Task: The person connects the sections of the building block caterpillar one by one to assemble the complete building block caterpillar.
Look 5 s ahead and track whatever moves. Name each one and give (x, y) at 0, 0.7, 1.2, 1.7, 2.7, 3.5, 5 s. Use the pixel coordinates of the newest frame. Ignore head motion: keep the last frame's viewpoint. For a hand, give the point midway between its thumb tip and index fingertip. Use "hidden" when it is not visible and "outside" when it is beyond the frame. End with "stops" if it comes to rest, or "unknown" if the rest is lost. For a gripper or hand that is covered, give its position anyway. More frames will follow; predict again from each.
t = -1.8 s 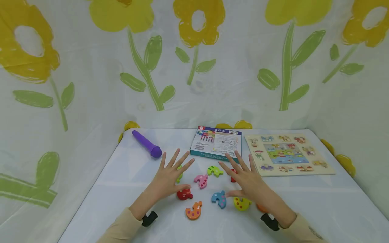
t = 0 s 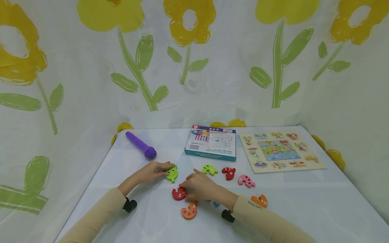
red number 2 caterpillar block: (179, 194) (177, 191) (175, 185) stops
right hand: (181, 195) (178, 191) (176, 186) (177, 185) (184, 189) (191, 210) (186, 213)

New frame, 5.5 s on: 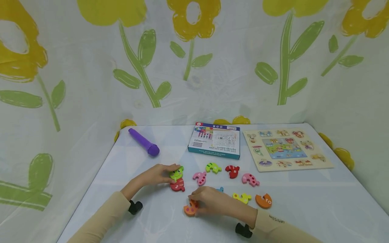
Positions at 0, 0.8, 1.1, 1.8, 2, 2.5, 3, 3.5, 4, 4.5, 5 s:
orange spotted caterpillar block: (191, 209) (188, 201) (186, 199) (185, 196) stops
right hand: (189, 209) (186, 201) (185, 198) (184, 196) (183, 195) (182, 195) (182, 195) (182, 196) (187, 196) (192, 189) (196, 181)

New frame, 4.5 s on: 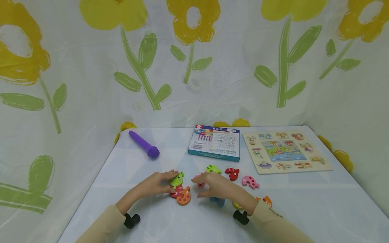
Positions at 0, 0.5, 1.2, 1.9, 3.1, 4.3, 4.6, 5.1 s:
pink spotted caterpillar block: (199, 181) (199, 180) (199, 181) (198, 181) (192, 188) (191, 189) stops
right hand: (192, 191) (196, 183) (197, 183) (196, 184) (189, 189) (187, 191) stops

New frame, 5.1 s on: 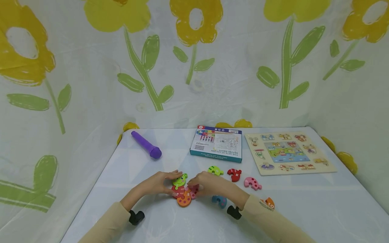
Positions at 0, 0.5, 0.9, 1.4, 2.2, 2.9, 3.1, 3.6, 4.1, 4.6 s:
right hand: (189, 193) (199, 189) (211, 179) (214, 176) (216, 173) (212, 173) (212, 174) (212, 174) (212, 175) (207, 178)

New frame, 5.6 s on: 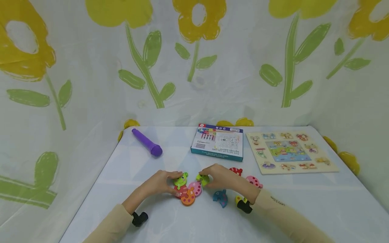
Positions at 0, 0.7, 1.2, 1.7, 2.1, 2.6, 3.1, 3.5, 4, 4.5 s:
blue caterpillar block: (221, 198) (221, 198) (221, 198) (221, 198) (221, 198) (221, 198) (220, 199) (220, 199) (219, 197) (215, 190)
right hand: (201, 182) (198, 184) (198, 184) (206, 185) (218, 193) (220, 199) (217, 202) (217, 203) (217, 200) (212, 193)

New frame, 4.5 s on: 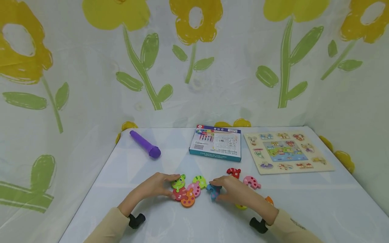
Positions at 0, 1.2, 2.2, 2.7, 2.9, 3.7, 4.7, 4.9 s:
right hand: (211, 194) (207, 188) (207, 189) (207, 189) (209, 188) (219, 187) (236, 199) (238, 201)

